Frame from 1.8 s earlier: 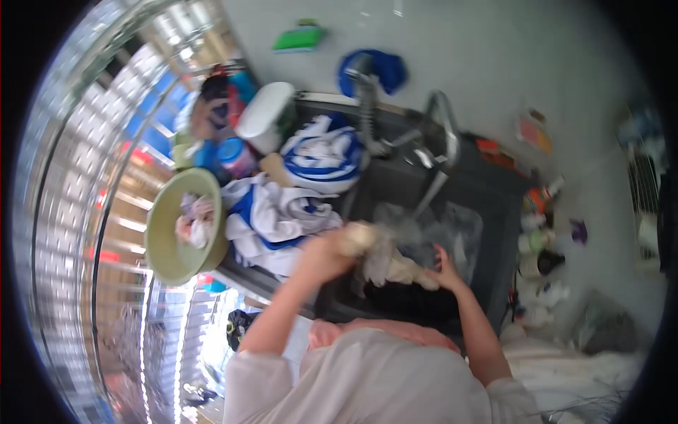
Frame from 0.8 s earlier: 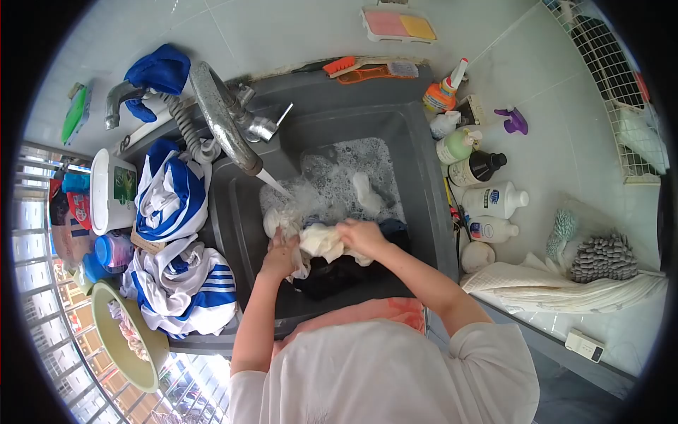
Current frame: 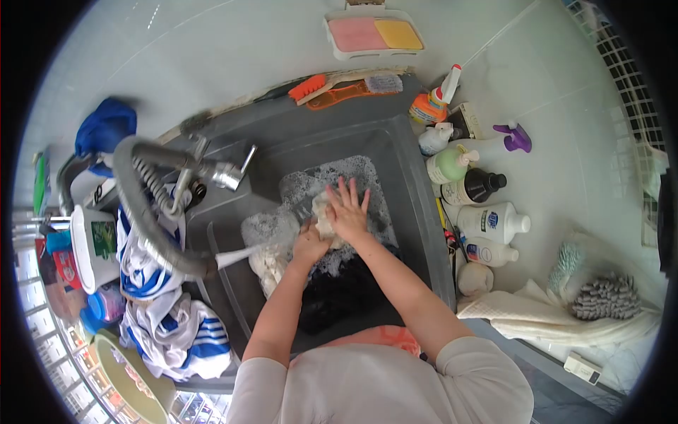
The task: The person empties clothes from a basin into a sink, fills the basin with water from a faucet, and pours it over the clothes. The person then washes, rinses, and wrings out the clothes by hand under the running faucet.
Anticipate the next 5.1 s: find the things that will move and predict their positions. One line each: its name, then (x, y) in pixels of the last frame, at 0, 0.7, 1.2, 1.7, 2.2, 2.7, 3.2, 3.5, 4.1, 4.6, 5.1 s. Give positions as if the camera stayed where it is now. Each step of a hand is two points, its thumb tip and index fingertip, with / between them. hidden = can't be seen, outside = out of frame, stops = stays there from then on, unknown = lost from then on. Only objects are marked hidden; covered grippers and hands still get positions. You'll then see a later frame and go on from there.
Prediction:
cream garment: (329, 217) (340, 231) (381, 222) (373, 234) (319, 227) (319, 221) (336, 243) (343, 246) (328, 233) (337, 225) (316, 229)
left hand: (331, 238)/(317, 221) (333, 231)/(308, 226) (340, 259)/(326, 248) (245, 334)/(246, 303) (317, 253)/(306, 221) (321, 240)/(317, 226) (282, 292)/(294, 276) (205, 390)/(176, 366) (323, 267)/(325, 227) (326, 252)/(324, 230) (297, 253)/(295, 234)
right hand: (332, 209)/(335, 186) (352, 217)/(362, 212) (424, 214)/(433, 208) (515, 227)/(541, 180) (342, 228)/(328, 209) (336, 218)/(336, 202) (395, 210)/(384, 207) (571, 244)/(562, 232) (348, 229)/(342, 199) (339, 218)/(338, 202) (330, 228)/(326, 218)

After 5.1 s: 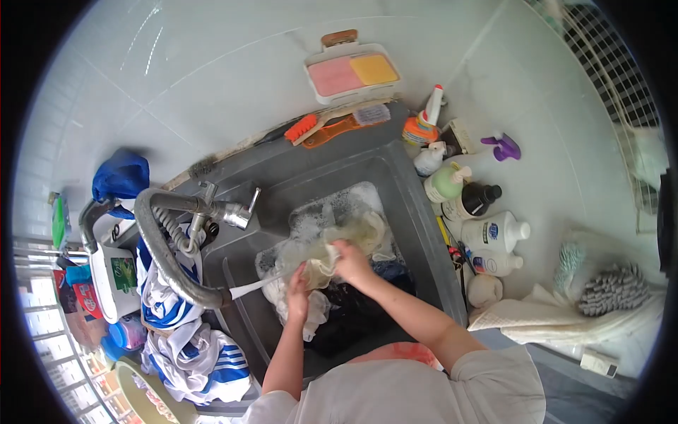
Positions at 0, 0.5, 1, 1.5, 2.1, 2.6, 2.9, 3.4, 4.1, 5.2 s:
cream garment: (326, 258) (348, 274) (353, 304) (347, 248) (331, 249) (330, 250) (335, 244) (331, 250) (320, 266) (322, 269)
left hand: (309, 282)/(306, 264) (327, 282)/(332, 284) (321, 302)/(341, 328) (351, 285)/(334, 246) (330, 263)/(318, 244) (335, 267)/(324, 267) (334, 275)/(320, 270) (334, 287)/(331, 282) (336, 280)/(315, 265) (336, 285)/(326, 276)
right hand: (337, 256)/(333, 247) (362, 244)/(368, 235) (354, 224)/(333, 238) (346, 231)/(358, 202) (338, 232)/(340, 224) (319, 236)/(323, 234) (341, 224)/(340, 211) (319, 274)/(323, 271) (331, 254)/(331, 240) (330, 266)/(334, 261)

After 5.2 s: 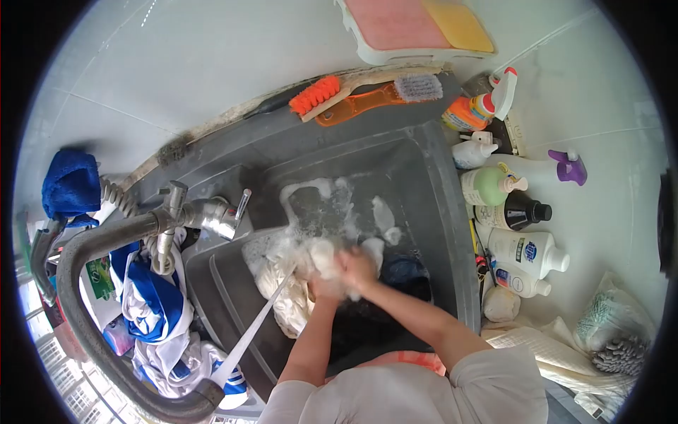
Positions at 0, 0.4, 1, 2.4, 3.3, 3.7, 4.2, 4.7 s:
cream garment: (326, 260) (321, 254) (346, 238) (325, 237) (331, 248) (330, 233) (321, 298) (280, 327)
left hand: (340, 276)/(329, 265) (340, 276)/(328, 278) (323, 281)/(306, 275) (319, 278)/(310, 263) (348, 283)/(316, 242) (331, 248)/(320, 224) (351, 300)/(304, 254) (306, 332)/(311, 299)
right hand: (337, 261)/(341, 255) (320, 245)/(326, 245) (414, 175)/(417, 172) (347, 226)/(341, 211) (365, 245)/(355, 214) (345, 233)/(343, 211) (331, 326)/(313, 302) (228, 305)/(220, 264)

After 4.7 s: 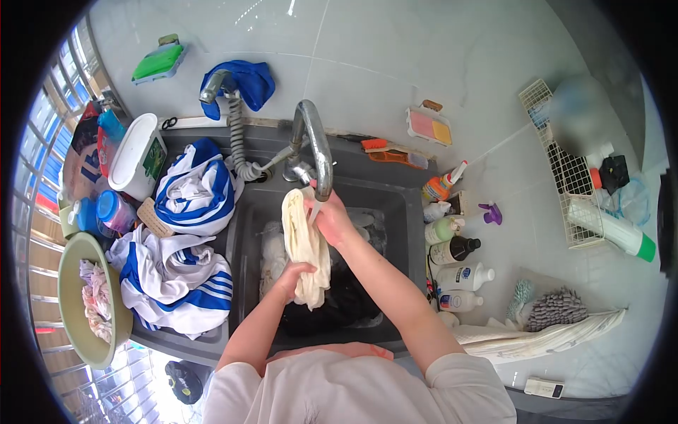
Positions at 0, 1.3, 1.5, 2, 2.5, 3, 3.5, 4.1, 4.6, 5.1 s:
cream garment: (305, 249) (323, 239) (334, 231) (374, 254) (391, 249) (383, 300) (360, 293) (338, 259) (312, 258) (329, 270)
left hand: (312, 269)/(319, 255) (334, 252)/(321, 242) (342, 249)/(331, 241) (338, 234)/(364, 235) (385, 244)/(368, 217) (390, 311)/(413, 306) (376, 312)/(378, 313) (346, 273)/(326, 236) (319, 245)/(313, 225) (342, 269)/(349, 248)
right hand: (308, 198)/(311, 181) (322, 221)/(326, 210) (335, 220)/(342, 211) (375, 257)/(415, 236) (417, 255)/(425, 248) (345, 266)/(345, 268) (336, 276)/(335, 276) (371, 261)/(359, 238) (310, 276)/(314, 257) (315, 317)/(310, 306)

